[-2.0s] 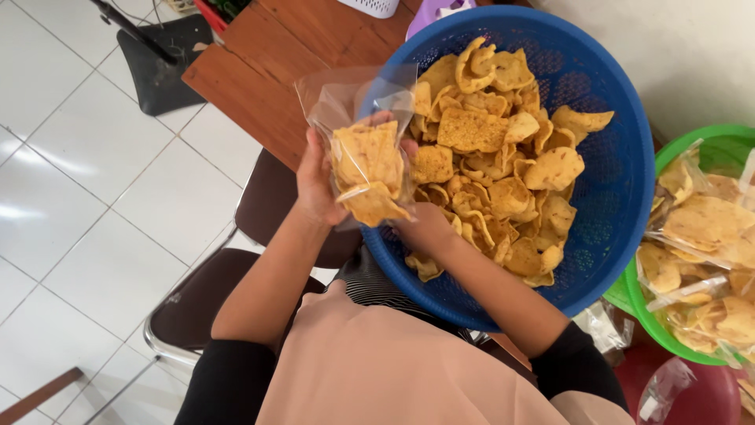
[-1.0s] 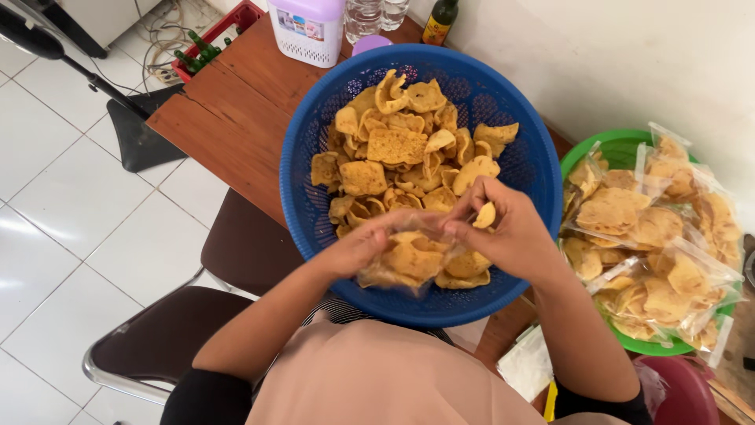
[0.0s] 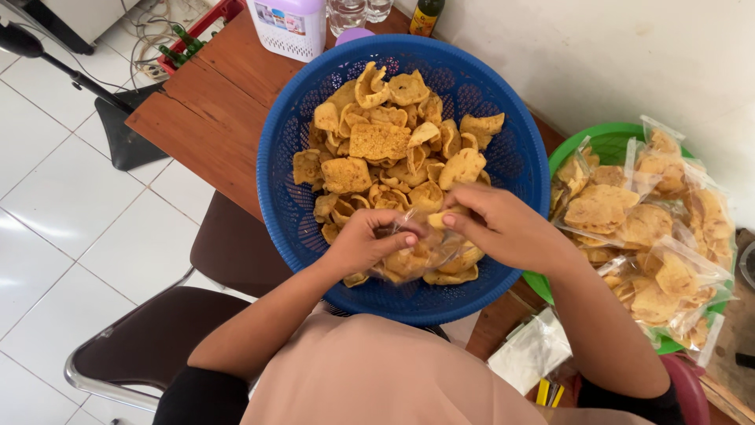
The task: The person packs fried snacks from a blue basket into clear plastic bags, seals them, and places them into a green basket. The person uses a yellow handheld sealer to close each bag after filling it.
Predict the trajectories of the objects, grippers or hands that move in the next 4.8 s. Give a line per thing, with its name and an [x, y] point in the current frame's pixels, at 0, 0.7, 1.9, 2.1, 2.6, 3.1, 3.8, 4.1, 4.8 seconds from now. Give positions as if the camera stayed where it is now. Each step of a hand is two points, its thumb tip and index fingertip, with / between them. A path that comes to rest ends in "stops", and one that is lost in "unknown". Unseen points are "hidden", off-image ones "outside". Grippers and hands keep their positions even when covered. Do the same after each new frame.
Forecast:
clear plastic bag of chips: [413, 249] [375, 189] [389, 220] [403, 228] [414, 233] [410, 237] [405, 222] [394, 224] [422, 220]
small pale yellow chip: [440, 220] hidden [405, 202] [420, 213] [434, 220] [430, 222] hidden hidden hidden
curved yellow chip: hidden hidden [435, 181] [462, 165] [435, 191] [426, 200] hidden hidden hidden
left hand: [414, 241]/[422, 234] [366, 168]/[372, 152] [378, 174]/[397, 184] [400, 188]/[415, 198] [419, 197]/[429, 208] [413, 197]/[420, 203] [392, 161]/[412, 171] [395, 158]/[410, 171] [417, 171]/[425, 165]
right hand: [446, 223]/[446, 216] [391, 180]/[391, 171] [451, 171]/[456, 166] [479, 153]/[487, 147] [455, 187]/[459, 179] [434, 207]/[438, 194] [431, 173]/[438, 179] [415, 171]/[416, 174] [454, 166]/[462, 150]

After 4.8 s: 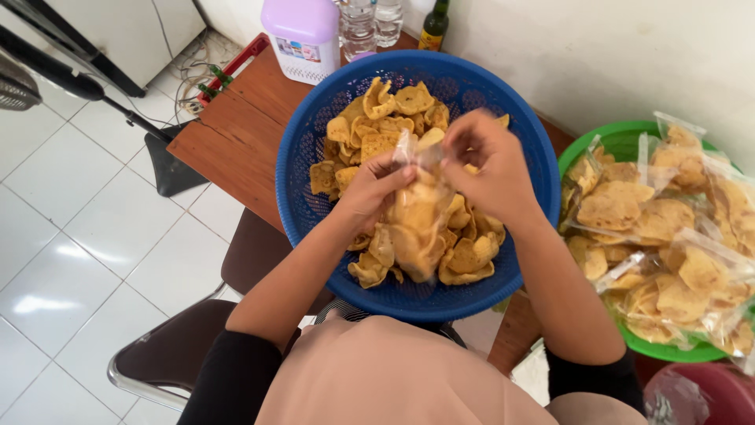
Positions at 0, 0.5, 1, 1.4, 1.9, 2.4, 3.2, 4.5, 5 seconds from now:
clear plastic bag of chips: [416, 213] [450, 248] [454, 262] [460, 258] [456, 270] [465, 272] [492, 255] [524, 254] [535, 259]
sealed clear bag of chips: [731, 213] [731, 213] [731, 213] [731, 213] [731, 213] [731, 213] [731, 213] outside [710, 192]
sealed clear bag of chips: hidden hidden hidden hidden hidden hidden hidden [706, 228] [717, 261]
left hand: [410, 168]/[419, 163] [457, 197]/[452, 201] [467, 211]/[473, 212] [469, 210]/[476, 205] [456, 206]/[464, 213] [483, 238]/[492, 219] [480, 215]/[483, 209] [505, 215]/[506, 209] [516, 220]/[518, 215]
right hand: [440, 157]/[446, 142] [491, 203]/[484, 206] [513, 235]/[508, 222] [516, 231]/[513, 227] [515, 238]/[508, 235] [508, 254]/[514, 237] outside outside outside/[745, 209]

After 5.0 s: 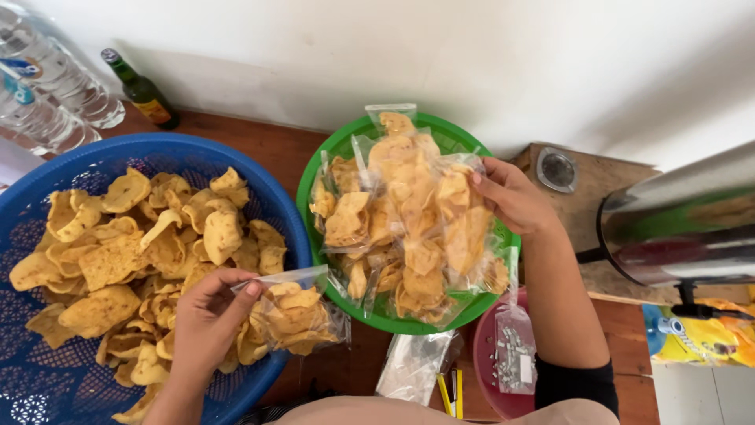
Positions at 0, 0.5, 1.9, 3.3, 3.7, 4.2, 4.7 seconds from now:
clear plastic bag of chips: [295, 313] [294, 312] [296, 286] [260, 354] [266, 361] [258, 374] [262, 377]
sealed clear bag of chips: [464, 218] [491, 215] [486, 178] [476, 178] stops
left hand: [254, 287]/[257, 280] [251, 286]/[254, 278] [257, 242]/[258, 239] [243, 302]/[241, 293] [255, 304]/[257, 294] [249, 309]/[249, 304] [256, 322]/[253, 316]
right hand: [468, 172]/[458, 166] [491, 175]/[484, 172] [515, 170]/[540, 156] [280, 287]/[283, 281] [287, 297]/[288, 295] [285, 315]/[279, 309] [286, 315]/[290, 312]

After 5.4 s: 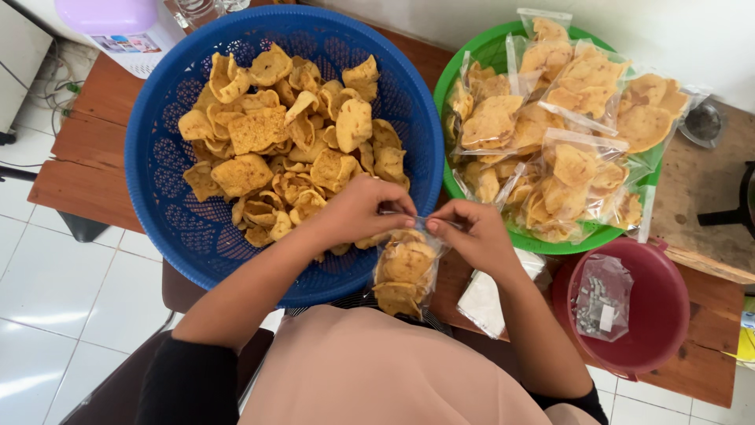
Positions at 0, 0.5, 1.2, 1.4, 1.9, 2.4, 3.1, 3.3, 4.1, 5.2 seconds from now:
clear plastic bag of chips: [406, 269] [406, 269] [414, 265] [420, 262] [446, 265] [456, 306] [475, 307] [468, 290] [423, 297] [402, 269]
yellow stapler: [543, 319] [543, 319] [543, 319] [543, 319] [543, 319] [543, 319] [543, 319] [527, 305] [518, 322] [484, 271]
left hand: [414, 226]/[412, 215] [391, 219]/[392, 211] [422, 231]/[421, 209] [426, 229]/[422, 220] [495, 226]/[487, 231] [506, 282]/[495, 291] [508, 286]/[507, 284] [495, 261]/[494, 261] [483, 297]/[480, 291] [461, 279]/[454, 250]
right hand: [430, 225]/[429, 223] [440, 230]/[434, 224] [451, 238]/[449, 221] [463, 235]/[461, 226] [511, 251]/[506, 251] [508, 301]/[506, 303] [521, 311]/[517, 320] [508, 310]/[540, 307] [498, 337]/[491, 307] [466, 279]/[474, 267]

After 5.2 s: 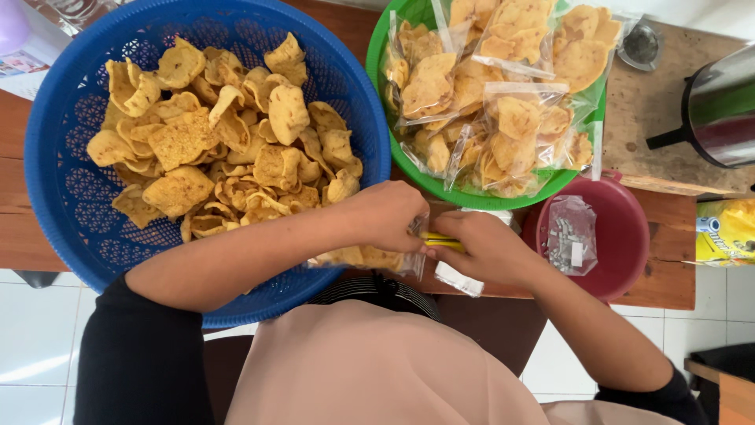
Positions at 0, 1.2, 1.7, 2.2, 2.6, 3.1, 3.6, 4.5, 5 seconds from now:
clear plastic bag of chips: [363, 256] [376, 219] [369, 161] [382, 187] [388, 196] [399, 195] [383, 200] [389, 193] [390, 191]
yellow stapler: [442, 242] [445, 204] [441, 206] [438, 237] [446, 252] [449, 255] [441, 250] [417, 270] [418, 270]
left hand: [423, 254]/[413, 225] [400, 198]/[394, 150] [377, 249]/[355, 226] [390, 252]/[385, 241] [394, 258]/[391, 256] [395, 255]/[392, 254] [387, 255]/[373, 239] [395, 253]/[383, 233] [399, 256]/[384, 232]
right hand: [428, 253]/[434, 239] [409, 216]/[423, 192] [410, 191]/[432, 176] [416, 226]/[434, 218] [424, 241]/[440, 234] [422, 245]/[438, 235] [415, 243]/[431, 227] [410, 254]/[397, 245] [410, 252]/[401, 252]

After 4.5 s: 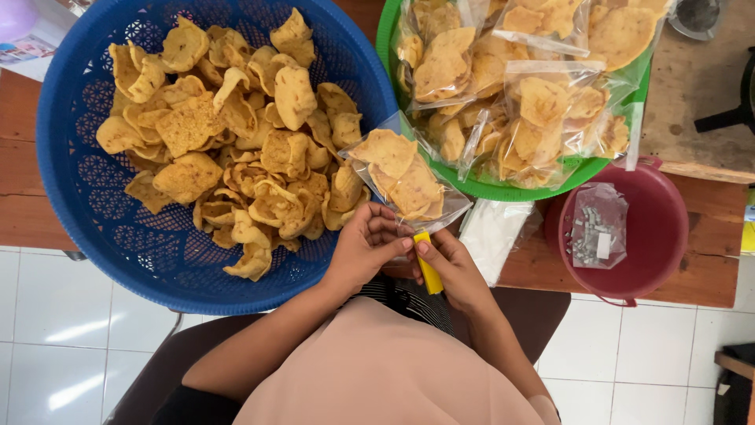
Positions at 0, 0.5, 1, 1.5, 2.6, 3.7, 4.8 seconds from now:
clear plastic bag of chips: [401, 177] [403, 175] [404, 172] [402, 170] [406, 171] [446, 143] hidden
yellow stapler: [428, 262] [430, 262] [467, 241] [453, 240] [435, 255] [465, 263] [514, 250]
left hand: [406, 242]/[394, 219] [410, 245]/[395, 218] [406, 244]/[392, 216] [425, 239]/[423, 223] [425, 227]/[422, 225] [449, 197]/[436, 197] [514, 264]/[505, 265]
right hand: [421, 243]/[409, 232] [422, 241]/[413, 239] [457, 220]/[464, 216] [437, 223]/[453, 216] [434, 236]/[422, 226] [458, 263]/[454, 234] [504, 248]/[532, 236]

